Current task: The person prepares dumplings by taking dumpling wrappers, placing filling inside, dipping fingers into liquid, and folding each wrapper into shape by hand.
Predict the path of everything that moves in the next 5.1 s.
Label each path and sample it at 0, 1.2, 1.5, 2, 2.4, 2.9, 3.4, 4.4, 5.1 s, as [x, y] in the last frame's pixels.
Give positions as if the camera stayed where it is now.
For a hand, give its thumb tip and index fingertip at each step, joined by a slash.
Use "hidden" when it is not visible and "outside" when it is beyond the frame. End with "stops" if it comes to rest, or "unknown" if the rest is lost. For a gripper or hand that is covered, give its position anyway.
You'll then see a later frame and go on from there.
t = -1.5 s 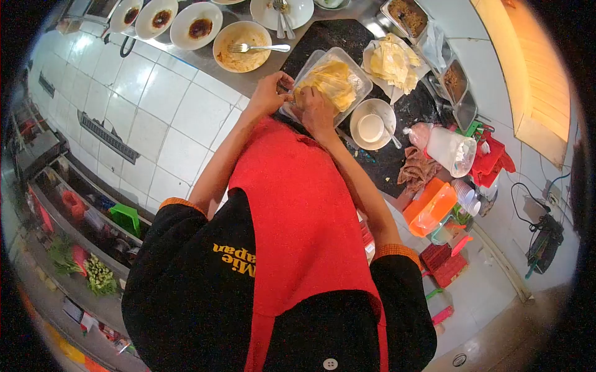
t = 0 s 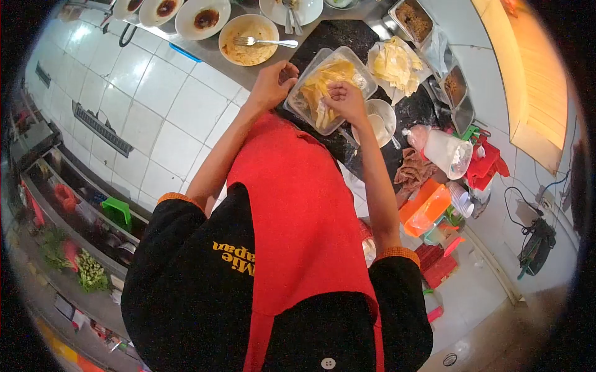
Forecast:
stack of yellow dumpling wrappers: [324, 88] [324, 88] [324, 88] [324, 88] [324, 88] [324, 88] [324, 88] [324, 90] [334, 80]
pale floury dumpling wrapper: hidden hidden [329, 92] [331, 91] [332, 88] [352, 88] [408, 69] [400, 65] hidden
left hand: [297, 83]/[295, 74] [298, 72]/[298, 69] [293, 82]/[294, 78] [295, 79]/[295, 76] [302, 80]/[300, 76] [299, 78]/[298, 75] [300, 74]/[300, 71] [301, 75]/[301, 72] [330, 69]/[335, 72]
right hand: [323, 100]/[327, 87] [356, 86]/[360, 73] [338, 93]/[343, 73] [339, 94]/[344, 71] [335, 97]/[340, 70] [356, 96]/[363, 67] [420, 74]/[430, 59] [334, 96]/[343, 84] [356, 82]/[361, 63]

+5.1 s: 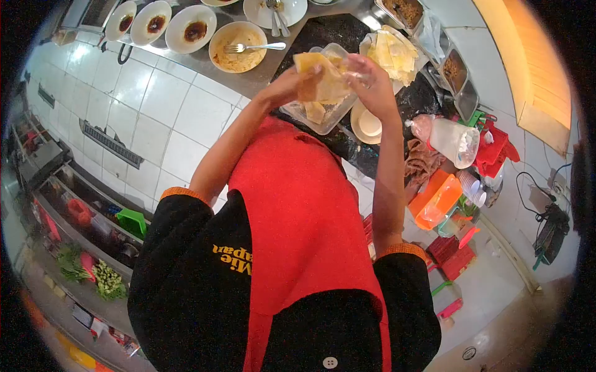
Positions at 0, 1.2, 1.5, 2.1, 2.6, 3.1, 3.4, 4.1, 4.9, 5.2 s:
stack of yellow dumpling wrappers: [321, 78] [317, 72] [321, 75] [319, 70] [303, 76] [270, 65] [276, 71] stops
left hand: [319, 66]/[326, 70] [307, 45]/[336, 52] [306, 48]/[337, 54] [285, 41]/[334, 51] [305, 59]/[318, 55] [250, 38]/[277, 33] [262, 47]/[285, 45] [261, 56]/[283, 52] unknown
right hand: [346, 77]/[349, 57] [327, 93]/[331, 82] [333, 83]/[343, 68] [310, 84]/[315, 72] [340, 78]/[344, 67] [312, 98]/[319, 78] [315, 96]/[323, 62] [316, 98]/[322, 65] [325, 97]/[330, 82] [327, 98]/[333, 86]

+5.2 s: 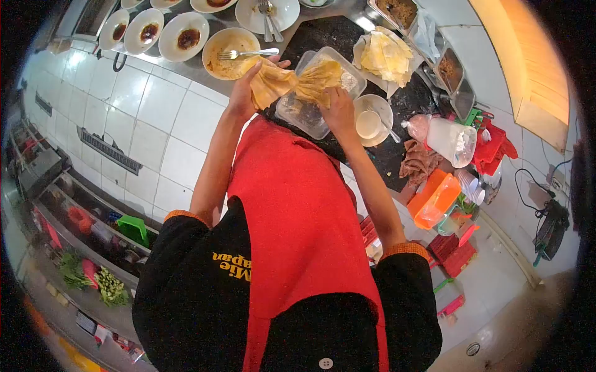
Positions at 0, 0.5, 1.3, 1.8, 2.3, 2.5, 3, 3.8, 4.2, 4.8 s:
stack of yellow dumpling wrappers: [270, 83] [273, 85] [274, 87] [287, 94] [248, 82] [248, 87] [259, 91] [314, 90] [328, 89] [344, 103]
left hand: [260, 62]/[279, 57] [263, 63]/[282, 59] [256, 64]/[283, 62] [259, 61]/[306, 63] [224, 59]/[253, 45] [221, 65]/[250, 50] [239, 71]/[264, 60] [281, 52]/[332, 66] [327, 66]/[342, 74] [335, 69]/[346, 81]
right hand: [322, 102]/[327, 90] [323, 98]/[325, 93] [347, 85]/[346, 71] [319, 86]/[321, 74] [327, 80]/[325, 61] [323, 83]/[320, 66] [334, 88]/[337, 65] [324, 101]/[331, 89] [349, 90]/[356, 84] [373, 99]/[381, 88]

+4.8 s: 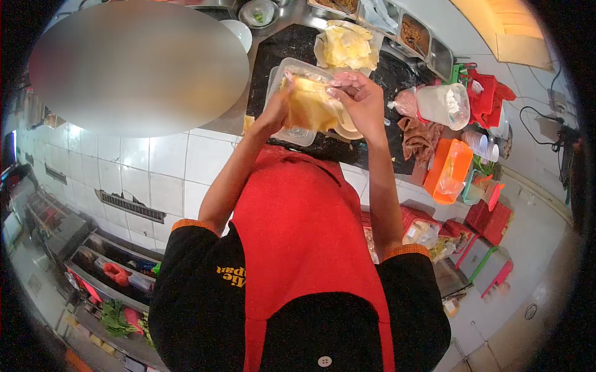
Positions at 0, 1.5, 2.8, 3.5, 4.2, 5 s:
stack of yellow dumpling wrappers: [310, 104] [304, 113] [308, 111] [256, 121] [247, 122] [275, 111]
folded yellow dumpling: hidden hidden [318, 98] [329, 91] [289, 82] [293, 77]
left hand: [292, 76]/[310, 84] [314, 99]/[313, 96] [314, 89]/[314, 87] [225, 97]/[247, 86] [222, 105]/[243, 90] [278, 99]/[280, 93]
right hand: [332, 90]/[336, 77] [326, 114]/[333, 95] [337, 97]/[341, 84] [338, 86]/[340, 78] [294, 72]/[297, 68] [296, 100]/[299, 87]

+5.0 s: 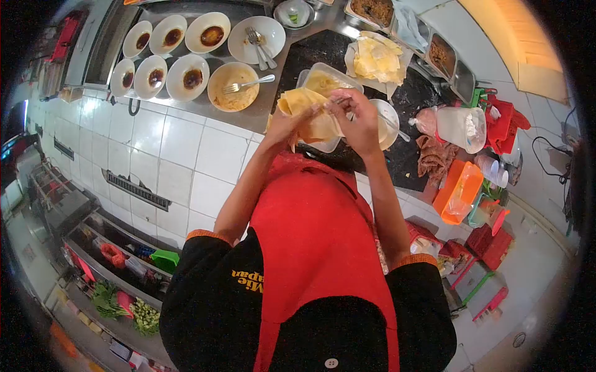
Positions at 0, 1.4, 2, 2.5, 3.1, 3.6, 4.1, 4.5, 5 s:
stack of yellow dumpling wrappers: [305, 114] [315, 117] [264, 124] [301, 117] [328, 121] stops
folded yellow dumpling: hidden [329, 113] [312, 101] [323, 94] stops
left hand: [310, 103]/[310, 97] [323, 103]/[322, 96] [236, 102]/[257, 92] [292, 91]/[310, 87] [323, 96]/[338, 102] [333, 106]/[329, 98] [349, 118]/[345, 106] [339, 107]/[335, 100] [336, 105]/[335, 97]
right hand: [328, 107]/[333, 94] [335, 101]/[337, 86] [319, 93]/[321, 89] [316, 110]/[320, 98] [347, 118]/[347, 107] [373, 137]/[380, 124] [348, 129]/[353, 110] [354, 125]/[361, 109] [354, 106]/[359, 89]

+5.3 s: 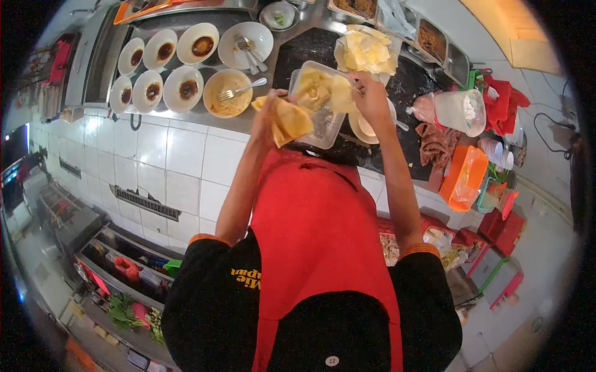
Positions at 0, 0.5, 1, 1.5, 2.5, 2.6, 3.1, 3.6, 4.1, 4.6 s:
stack of yellow dumpling wrappers: [287, 120] [268, 121] [290, 116] [296, 118] [299, 121] [295, 120] [254, 127] [273, 124] [307, 120] [317, 122]
folded yellow dumpling: [341, 94] [308, 98] [311, 88] hidden hidden hidden hidden hidden hidden hidden
folded yellow dumpling: hidden hidden hidden hidden [316, 116] [312, 115] [307, 108] [304, 107] hidden hidden
left hand: [273, 93]/[286, 92] [247, 102]/[264, 89] [285, 96]/[295, 89] [307, 107]/[305, 103] [303, 106]/[302, 105] [298, 103]/[299, 103] [226, 106]/[244, 102] [249, 103]/[265, 92] [302, 99]/[311, 96] [323, 112]/[320, 101]
right hand: [356, 88]/[353, 76] [312, 95]/[315, 85] [311, 107]/[315, 97] [311, 117]/[305, 97] [314, 106]/[314, 93] [312, 110]/[311, 96] [325, 106]/[325, 97] [307, 104]/[311, 95] [323, 113]/[326, 104] [334, 117]/[340, 106]

